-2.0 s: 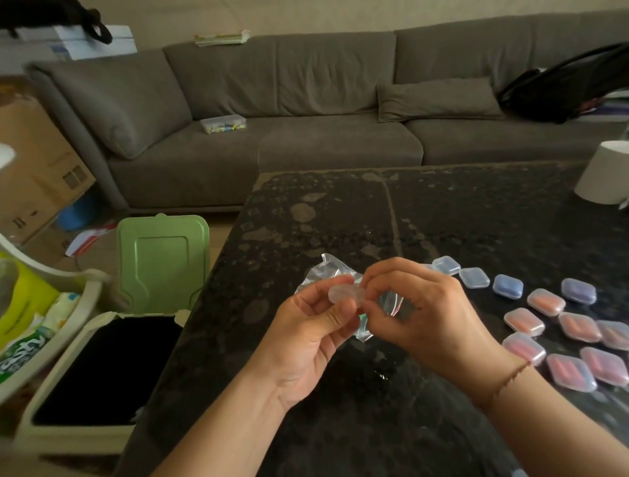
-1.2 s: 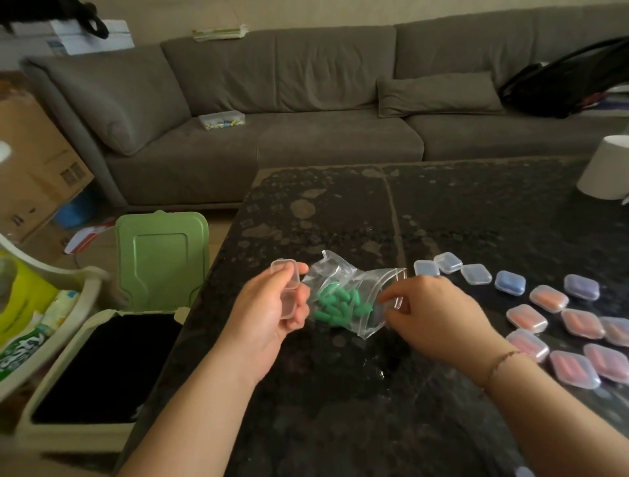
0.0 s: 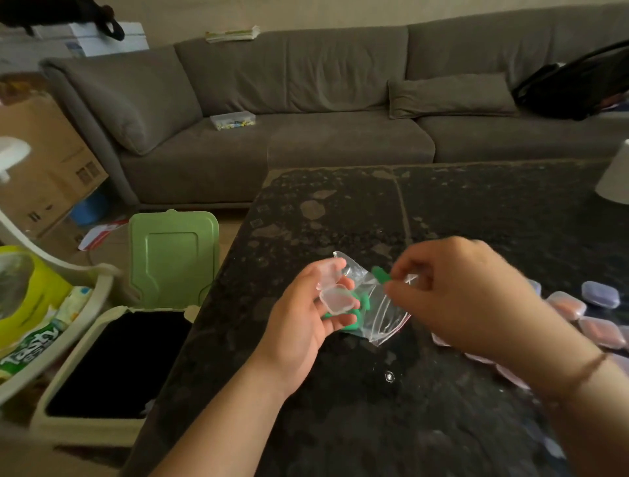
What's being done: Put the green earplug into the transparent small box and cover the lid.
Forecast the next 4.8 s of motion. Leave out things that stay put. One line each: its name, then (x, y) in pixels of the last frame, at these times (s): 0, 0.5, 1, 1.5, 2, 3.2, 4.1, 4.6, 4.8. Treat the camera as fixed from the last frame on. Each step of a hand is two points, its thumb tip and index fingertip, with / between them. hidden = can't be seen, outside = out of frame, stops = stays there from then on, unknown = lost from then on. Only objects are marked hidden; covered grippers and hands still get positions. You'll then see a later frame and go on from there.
small transparent box: (334, 291) (344, 296) (319, 295) (319, 295) (337, 297) (349, 311) (364, 304) (501, 299) (499, 308)
clear zip bag of green earplugs: (369, 303) (369, 303) (369, 303) (359, 297) (403, 331) stops
green foam earplug: (380, 274) (344, 304) (317, 302) (318, 304) (330, 306) (344, 318) hidden hidden hidden
green foam earplug: hidden hidden hidden hidden (392, 286) (356, 320) hidden hidden hidden
left hand: (333, 266)/(350, 264) (334, 274)/(359, 269) (312, 273)/(325, 267) (312, 273)/(327, 267) (325, 272)/(358, 270) (340, 279)/(382, 270) (370, 304)/(343, 232) (398, 384)/(405, 292) (371, 343)/(379, 288)
right hand: (383, 286)/(395, 291) (340, 304)/(351, 296) (394, 309)/(383, 310) (378, 293)/(382, 299) (399, 278)/(396, 270) (377, 326)/(359, 317) (365, 330)/(352, 310) (487, 312)/(489, 294) (485, 318)/(483, 302)

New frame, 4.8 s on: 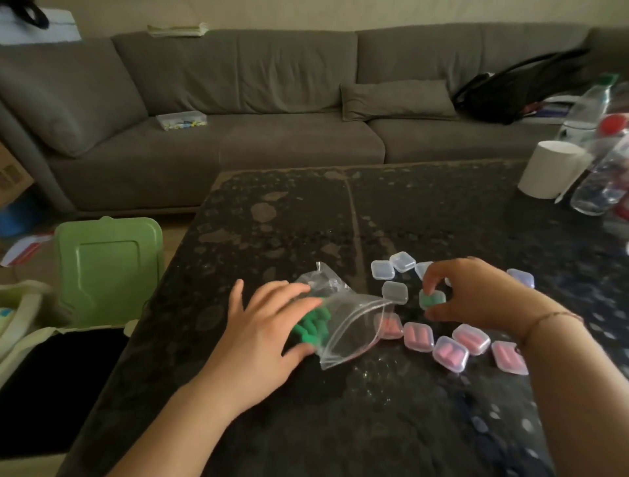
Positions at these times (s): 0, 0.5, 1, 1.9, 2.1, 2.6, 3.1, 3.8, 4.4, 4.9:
small transparent box: (395, 292) (391, 285) (290, 288) (295, 288) (294, 289) (257, 301) (265, 307) (268, 305) (282, 296) (265, 296)
clear zip bag of green earplugs: (340, 318) (340, 318) (340, 318) (340, 318) (340, 318) (340, 318) (304, 304) (308, 301) (306, 308) (306, 308)
green foam earplug: hidden hidden hidden hidden hidden hidden hidden hidden (277, 305) (261, 307)
left hand: (317, 344)/(323, 288) (283, 291)/(290, 274) (281, 264)/(308, 266) (289, 289)/(297, 264) (290, 293)/(298, 267) (258, 276)/(270, 267) (264, 280)/(282, 283) (266, 274)/(284, 278) (270, 267)/(298, 274) (257, 266)/(278, 266)
right hand: (422, 309)/(421, 294) (377, 281)/(386, 268) (299, 302)/(303, 297) (303, 286)/(308, 290) (302, 289)/(307, 292) (359, 306)/(358, 319) (340, 308)/(322, 322) (331, 307)/(329, 312) (280, 299)/(276, 298) (347, 319)/(341, 329)

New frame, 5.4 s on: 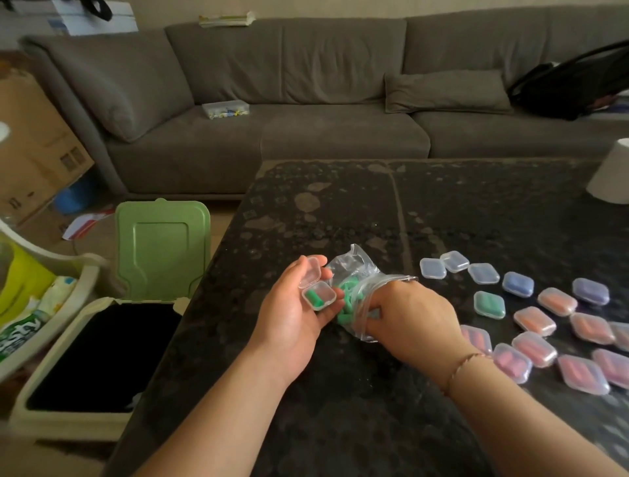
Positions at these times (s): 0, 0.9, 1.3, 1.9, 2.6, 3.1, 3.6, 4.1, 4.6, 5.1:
small transparent box: (316, 287) (345, 316) (344, 312) (351, 303) (476, 277) (445, 290) stops
small transparent box: (484, 273) (484, 273) (484, 273) (484, 273) (484, 273) (484, 273) (487, 276) (390, 266) (360, 272) (356, 272)
green foam earplug: (313, 298) (337, 323) (338, 320) hidden hidden hidden hidden hidden hidden hidden
left hand: (310, 257)/(328, 257) (358, 270)/(382, 290) (351, 263)/(383, 283) (367, 310)/(352, 235) (398, 339)/(380, 313) (384, 327)/(374, 321) (366, 296)/(363, 309) (349, 259)/(404, 287) (368, 280)/(367, 255) (347, 270)/(364, 250)
right hand: (353, 309)/(364, 304) (367, 319)/(362, 323) (362, 294)/(349, 296) (357, 336)/(347, 301) (468, 289)/(476, 271) (491, 271)/(484, 236) (480, 273)/(472, 245) (395, 283)/(371, 230) (370, 291)/(361, 260) (372, 284)/(372, 265)

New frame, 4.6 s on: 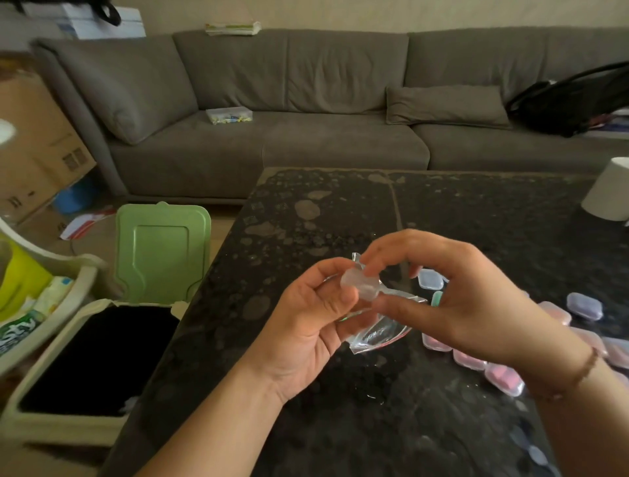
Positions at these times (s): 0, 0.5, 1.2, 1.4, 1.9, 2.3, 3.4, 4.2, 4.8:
small transparent box: (361, 283) (356, 283) (351, 285) (353, 286) (301, 277) (303, 277) (354, 312) (296, 283) (298, 288)
clear zip bag of green earplugs: (374, 317) (374, 317) (374, 317) (374, 317) (374, 317) (357, 299) (344, 281) (344, 281) (351, 295)
green foam earplug: hidden hidden hidden hidden hidden hidden (351, 329) (301, 297) (302, 300)
left hand: (367, 290)/(367, 265) (348, 280)/(364, 261) (360, 297)/(349, 258) (362, 301)/(349, 257) (306, 268)/(316, 265) (301, 266)/(315, 265) (350, 275)/(386, 296) (300, 260)/(310, 262) (297, 268)/(307, 269)
right hand: (369, 301)/(361, 271) (371, 294)/(372, 275) (371, 288)/(371, 287) (374, 287)/(369, 287) (391, 336)/(374, 338) (359, 305)/(359, 301) (347, 301)/(351, 316) (389, 326)/(380, 333) (376, 301)/(380, 302)

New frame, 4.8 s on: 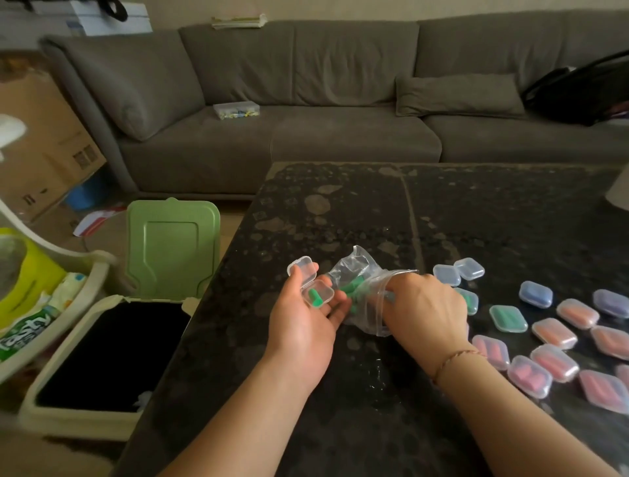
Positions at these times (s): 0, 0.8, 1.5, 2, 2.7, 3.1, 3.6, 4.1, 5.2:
small transparent box: (312, 284) (358, 312) (358, 293) (378, 300) (493, 290) (498, 293) stops
small transparent box: (446, 274) (446, 274) (446, 274) (446, 274) (446, 274) (446, 274) (446, 274) (454, 272) (347, 257)
clear zip bag of green earplugs: (366, 292) (384, 301) (384, 301) (384, 301) (388, 295) (384, 286) (363, 324) (364, 317) (364, 317)
green foam earplug: (314, 297) (351, 318) hidden hidden hidden hidden hidden hidden hidden
left hand: (309, 264)/(320, 265) (372, 277)/(385, 307) (363, 286)/(367, 271) (387, 297)/(369, 245) (384, 318)/(367, 333) (377, 306)/(365, 325) (320, 272)/(316, 292) (291, 258)/(293, 256) (343, 252)/(347, 239)
right hand: (391, 298)/(395, 299) (373, 318)/(357, 316) (398, 268)/(391, 268) (366, 324)/(357, 287) (472, 291)/(497, 290) (381, 300)/(393, 314) (390, 305)/(377, 308) (433, 258)/(438, 252) (359, 268)/(358, 245)

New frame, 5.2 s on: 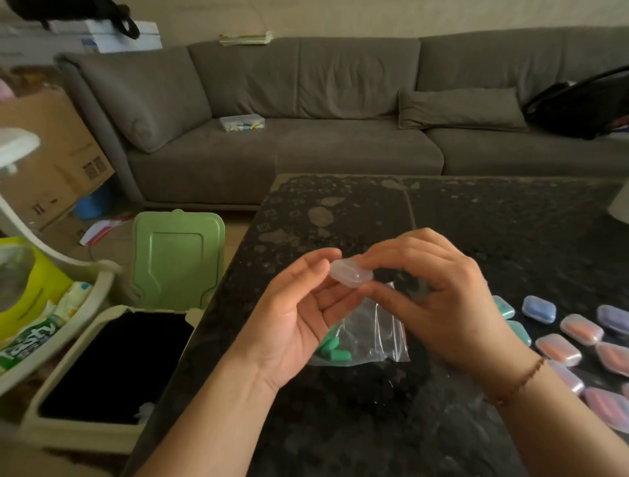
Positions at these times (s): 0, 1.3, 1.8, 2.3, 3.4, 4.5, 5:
small transparent box: (350, 272) (351, 277) (361, 292) (265, 268) (300, 305) (292, 291) (303, 294)
clear zip bag of green earplugs: (362, 332) (362, 332) (362, 332) (362, 332) (336, 331) (350, 324) (350, 324)
green foam earplug: hidden hidden hidden hidden hidden (374, 246) (318, 309)
left hand: (345, 268)/(349, 255) (351, 277)/(368, 270) (380, 309)/(392, 295) (291, 266)/(289, 283) (328, 337)/(308, 321) (268, 246)/(315, 278) (271, 255)/(332, 278)
right hand: (361, 283)/(360, 260) (365, 280)/(375, 284) (363, 271)/(359, 265) (404, 317)/(406, 316) (345, 338)/(343, 337) (377, 252)/(382, 259) (315, 324)/(320, 308)

